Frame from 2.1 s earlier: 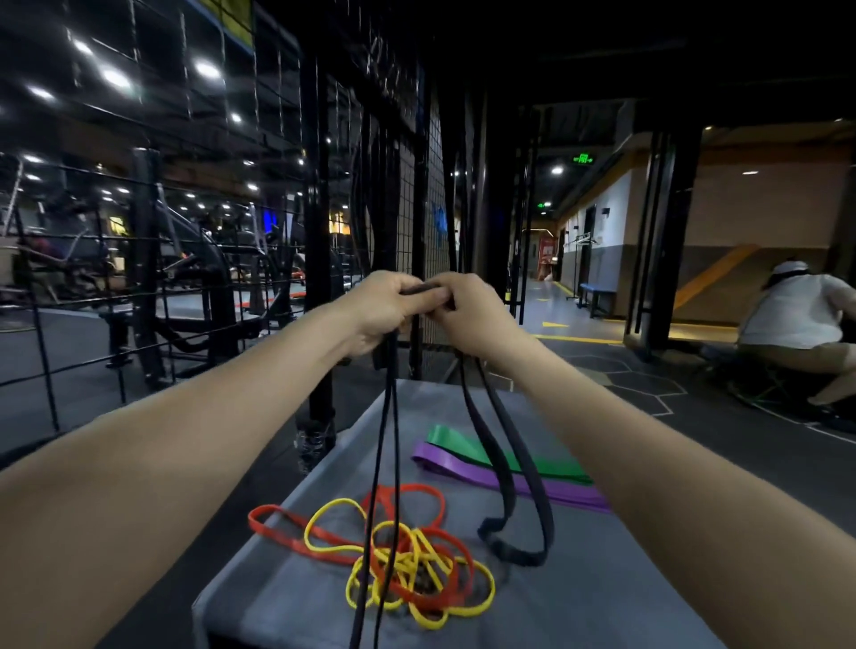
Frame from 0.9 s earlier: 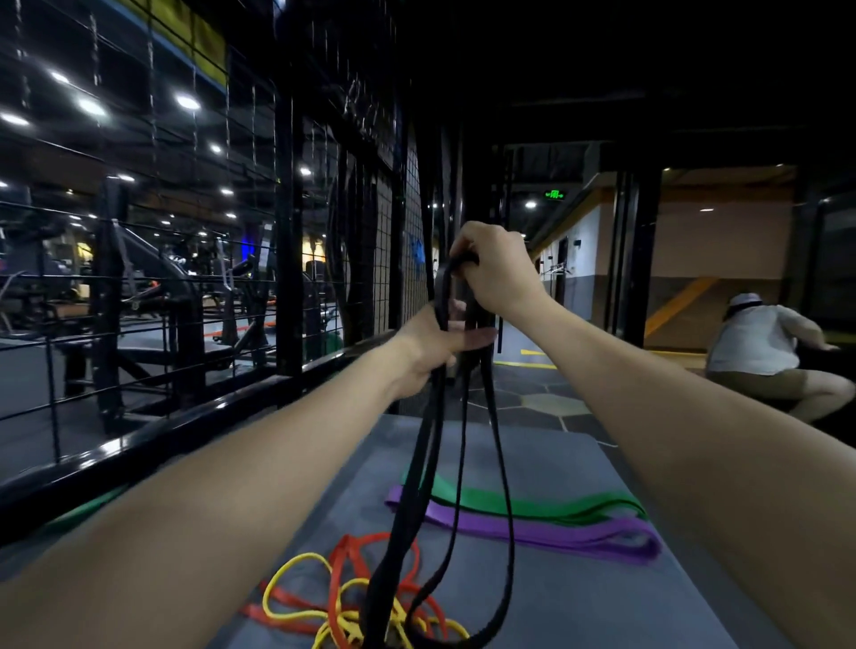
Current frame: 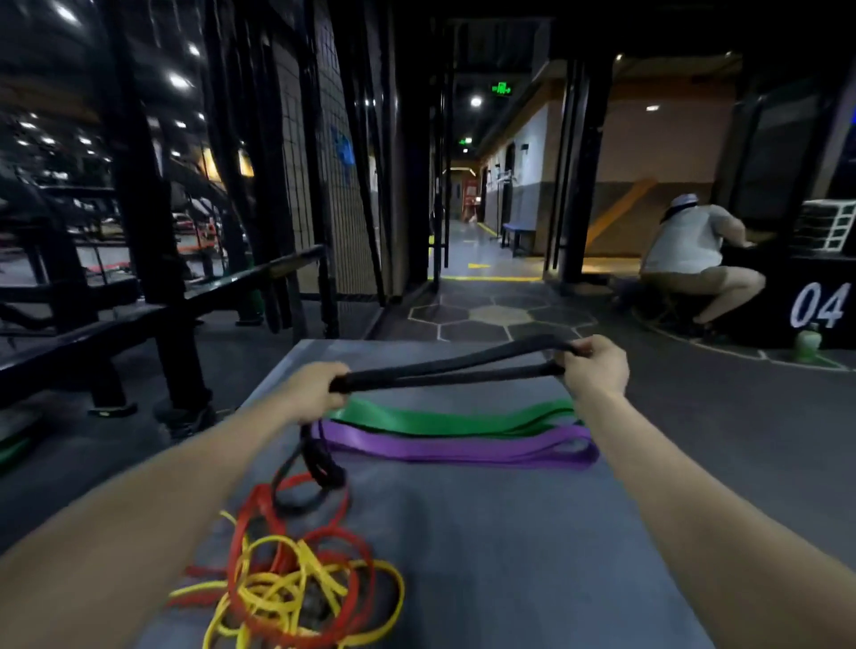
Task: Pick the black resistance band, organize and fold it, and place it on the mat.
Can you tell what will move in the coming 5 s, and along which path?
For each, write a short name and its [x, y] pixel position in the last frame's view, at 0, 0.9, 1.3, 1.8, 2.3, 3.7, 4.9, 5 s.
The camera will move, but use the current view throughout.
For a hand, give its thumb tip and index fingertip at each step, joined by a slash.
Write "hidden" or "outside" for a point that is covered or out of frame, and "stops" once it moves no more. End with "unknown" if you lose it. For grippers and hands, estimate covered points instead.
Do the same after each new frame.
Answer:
black resistance band: [428, 372] [451, 484] [452, 483] [449, 481] [442, 481] [444, 474] stops
left hand: [344, 402]/[348, 398] [440, 492]/[440, 460] [423, 483]/[431, 468] [422, 482]/[430, 468] [409, 486]/[427, 461] [350, 471]/[356, 461] [348, 457]/[353, 452] [345, 460]/[362, 445]
right hand: [555, 353]/[562, 350] [606, 470]/[604, 468] [615, 475]/[607, 482] [519, 470]/[518, 454] [465, 489]/[455, 474] [475, 490]/[460, 452] [477, 496]/[460, 460] [478, 497]/[459, 460]

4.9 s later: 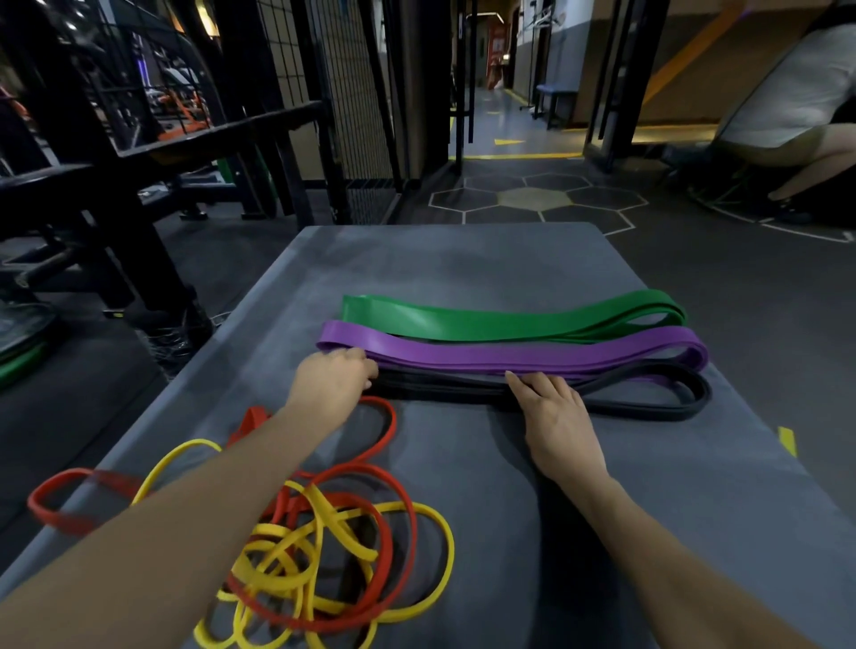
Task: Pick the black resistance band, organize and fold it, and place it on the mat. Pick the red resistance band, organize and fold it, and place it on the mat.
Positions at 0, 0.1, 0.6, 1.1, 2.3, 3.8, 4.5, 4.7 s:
black resistance band: [495, 389] [495, 389] [464, 392] [519, 396] stops
red resistance band: [308, 492] [308, 492] [308, 492] [255, 497] [134, 629] hidden outside outside
yellow resistance band: [308, 549] [308, 549] [308, 549] [308, 549] [308, 549] [314, 500] [243, 517] [269, 527]
left hand: [369, 371]/[375, 363] [365, 375]/[386, 355] [335, 395]/[350, 353] [303, 408]/[323, 399] [253, 475]/[243, 445] [296, 571]/[283, 513] [153, 558]/[64, 504] [264, 570]/[243, 464]
right hand: [538, 416]/[514, 373] [538, 418]/[513, 372] [472, 410]/[468, 368] [397, 388]/[383, 370] [346, 456]/[371, 481] [355, 407]/[335, 444] [389, 459]/[413, 449] [321, 487]/[300, 435]

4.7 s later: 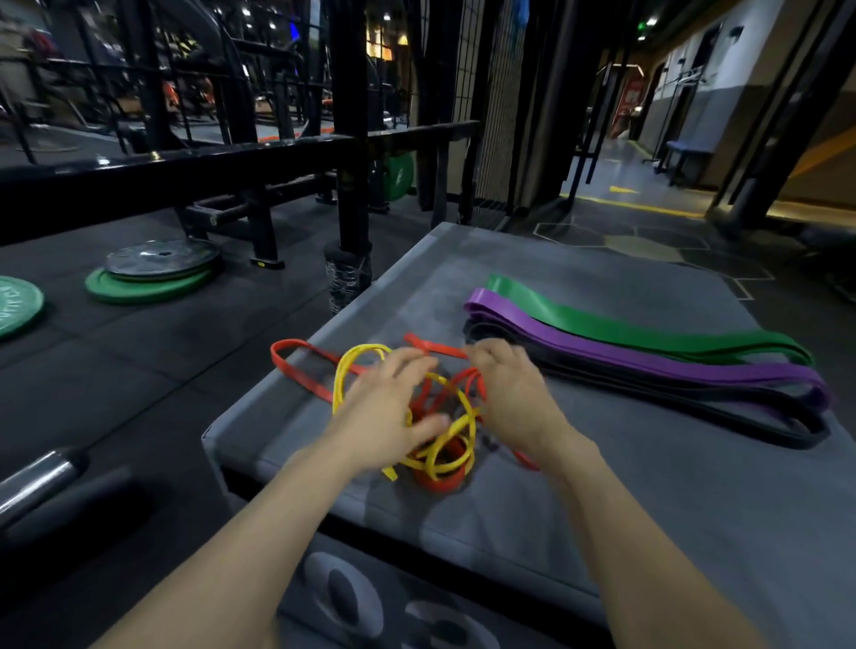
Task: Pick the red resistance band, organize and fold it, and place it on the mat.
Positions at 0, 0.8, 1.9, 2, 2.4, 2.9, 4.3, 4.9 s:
red resistance band: [448, 395] [455, 397] [436, 409] [432, 405] [419, 380] [484, 304] [510, 425] [487, 420]
yellow resistance band: [415, 422] [390, 412] [366, 415] [366, 413] [368, 402] [360, 395] [385, 397] [385, 397]
left hand: [454, 418]/[440, 353] [390, 394]/[385, 393] [378, 372]/[359, 403] [355, 361]/[348, 412] [358, 366]/[341, 350] [410, 302]/[344, 272] [490, 368]/[493, 367] [473, 369]/[470, 369]
right hand: [479, 392]/[469, 352] [439, 425]/[431, 392] [435, 403]/[405, 373] [438, 403]/[426, 391] [443, 344]/[455, 343] [494, 176]/[496, 201] [598, 367]/[591, 354] [530, 420]/[538, 441]

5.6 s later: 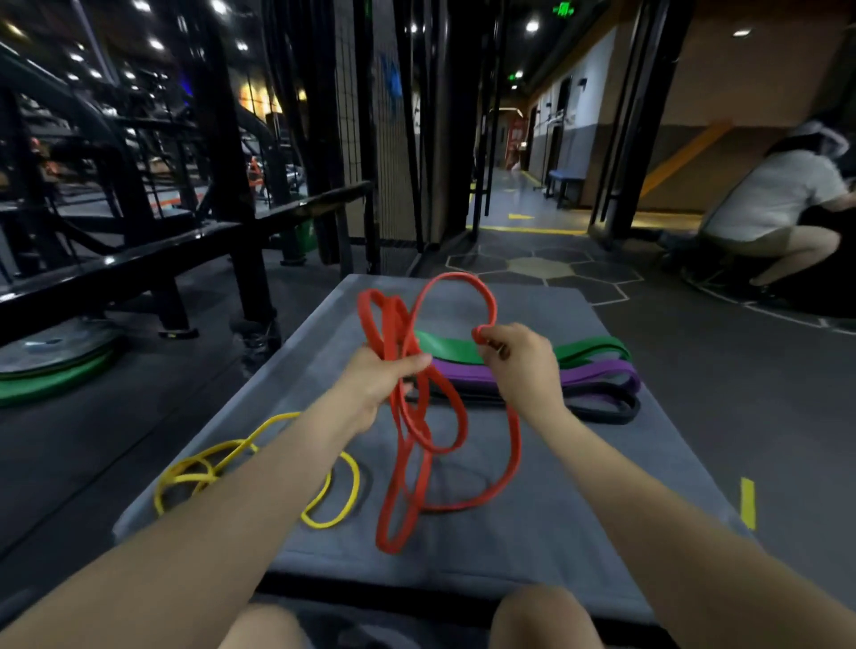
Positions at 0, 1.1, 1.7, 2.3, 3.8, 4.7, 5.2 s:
red resistance band: [428, 401] [438, 359] [428, 322] [425, 296] [445, 341] [437, 299] [513, 163]
left hand: [430, 359]/[423, 353] [448, 129]/[451, 131] [402, 76]/[418, 74] [307, 53]/[322, 37] [278, 278]/[270, 238] [338, 106]/[348, 133] [345, 84]/[358, 100]
right hand: [482, 344]/[476, 329] [445, 160]/[440, 157] [403, 192]/[418, 197] [400, 177]/[398, 183] [438, 240]/[423, 235] [441, 239]/[428, 248] [502, 135]/[484, 159]

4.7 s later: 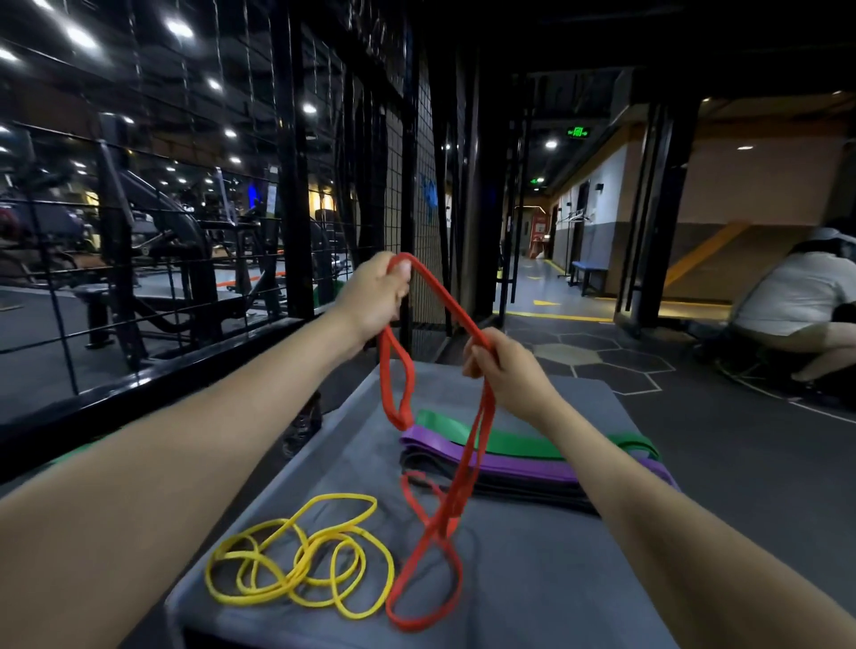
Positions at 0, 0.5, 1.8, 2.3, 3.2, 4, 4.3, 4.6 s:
red resistance band: [475, 401] [536, 300] [534, 318] [522, 340] [531, 442] [525, 312] [514, 296] [501, 292]
left hand: [406, 259]/[412, 279] [411, 244]/[421, 257] [379, 294]/[387, 294] [375, 314]/[383, 316] [482, 385]/[461, 356] [486, 287]/[490, 306] [473, 275]/[471, 294] [437, 258]/[440, 282]
right hand: [478, 350]/[467, 357] [527, 281]/[513, 295] [563, 332]/[591, 346] [558, 350]/[556, 346] [552, 344]/[567, 342] [539, 341]/[556, 349] [535, 324]/[560, 327] [567, 329]/[566, 346]

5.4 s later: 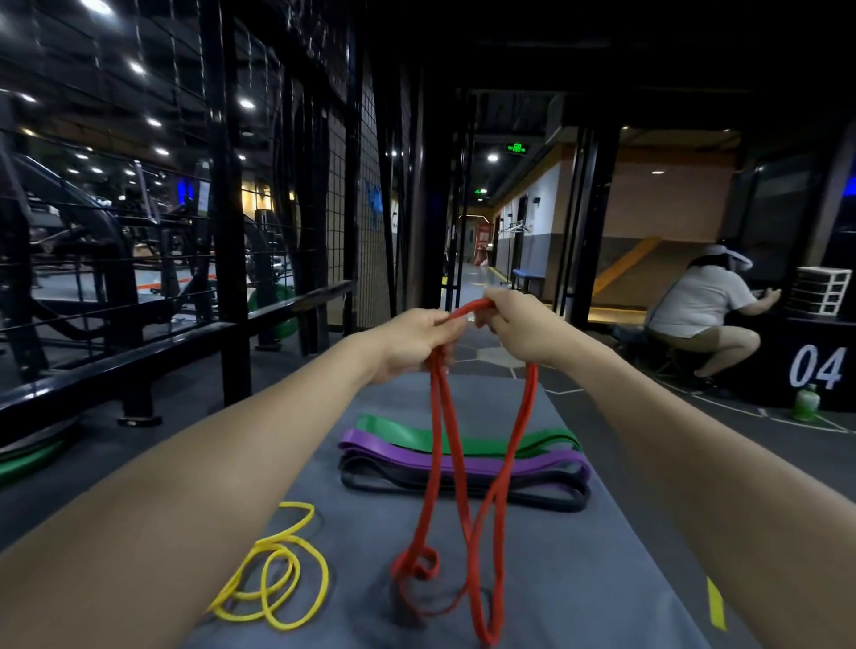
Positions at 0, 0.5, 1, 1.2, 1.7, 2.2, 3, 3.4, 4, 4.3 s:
red resistance band: [461, 313] [461, 315] [458, 291] [451, 261] [435, 244] [428, 368] [451, 404] [457, 419] [453, 497] [474, 513]
left hand: [469, 321]/[468, 339] [451, 319]/[435, 343] [425, 279]/[436, 303] [436, 243]/[442, 270] [418, 241]/[429, 263] [442, 288]/[443, 285] [459, 374]/[471, 382] [461, 429]/[433, 450] [432, 504]/[415, 505] [463, 515]/[454, 508]
right hand: [490, 312]/[478, 321] [482, 318]/[477, 332] [485, 307]/[485, 325] [461, 295]/[467, 292] [451, 241]/[447, 253] [452, 241]/[448, 254] [528, 250]/[520, 253] [590, 341]/[589, 338] [571, 497]/[569, 500] [606, 525]/[606, 527]

